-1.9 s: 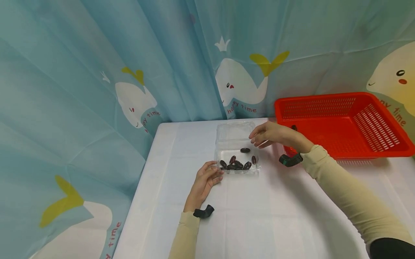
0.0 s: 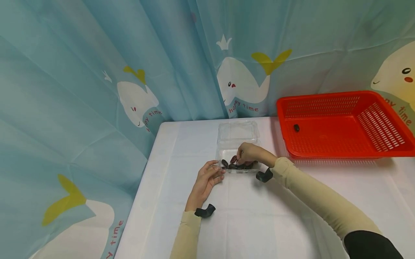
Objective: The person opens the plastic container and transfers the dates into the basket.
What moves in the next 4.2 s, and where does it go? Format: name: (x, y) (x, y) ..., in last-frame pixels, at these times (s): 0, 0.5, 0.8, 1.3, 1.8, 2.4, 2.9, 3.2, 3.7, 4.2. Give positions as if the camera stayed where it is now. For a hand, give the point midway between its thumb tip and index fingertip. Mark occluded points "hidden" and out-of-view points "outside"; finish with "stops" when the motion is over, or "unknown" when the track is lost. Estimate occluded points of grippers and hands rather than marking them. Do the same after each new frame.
dark brown date: (240, 164) (240, 164) (240, 164) (239, 162) (241, 161) (244, 154) (247, 145) (252, 140) (264, 130) (282, 119)
right hand: (238, 164) (238, 163) (238, 163) (237, 160) (237, 159) (241, 153) (246, 145) (252, 138) (263, 127) (281, 116)

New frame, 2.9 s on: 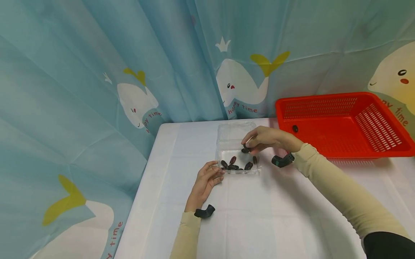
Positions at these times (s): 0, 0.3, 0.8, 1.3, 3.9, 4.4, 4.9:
dark brown date: (246, 146) (251, 141) (263, 130) (280, 120) (301, 127) stops
right hand: (246, 145) (251, 138) (262, 128) (280, 117) (308, 123) unknown

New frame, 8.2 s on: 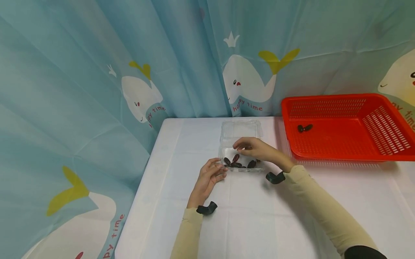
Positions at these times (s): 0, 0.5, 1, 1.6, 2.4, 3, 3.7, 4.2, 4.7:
reddish-brown date: (235, 158) (235, 158) (234, 159) (234, 159) (234, 157) (235, 151) (239, 142) (246, 132) (256, 122)
right hand: (236, 150) (233, 155) (233, 159) (233, 161) (234, 158) (235, 150) (239, 141) (247, 131) (263, 123)

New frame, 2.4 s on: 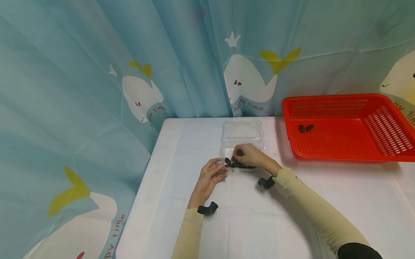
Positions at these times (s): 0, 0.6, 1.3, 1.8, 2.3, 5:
reddish-brown date: (235, 158) (236, 151) (240, 142) (247, 132) (257, 122) hidden
right hand: (235, 158) (236, 150) (240, 141) (248, 131) (264, 123) unknown

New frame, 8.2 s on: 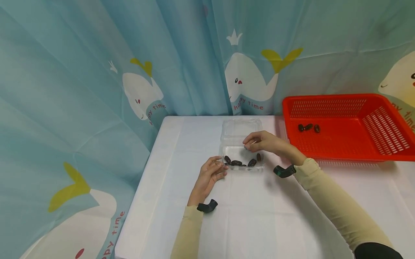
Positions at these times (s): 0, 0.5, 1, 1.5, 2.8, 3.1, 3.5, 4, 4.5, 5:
dark brown date: (237, 163) (237, 163) (237, 163) (235, 162) (234, 156) (235, 153) (240, 147) (253, 135) (267, 124) (282, 117)
right hand: (246, 146) (239, 155) (235, 162) (234, 163) (233, 155) (235, 152) (240, 144) (253, 133) (270, 121) (292, 124)

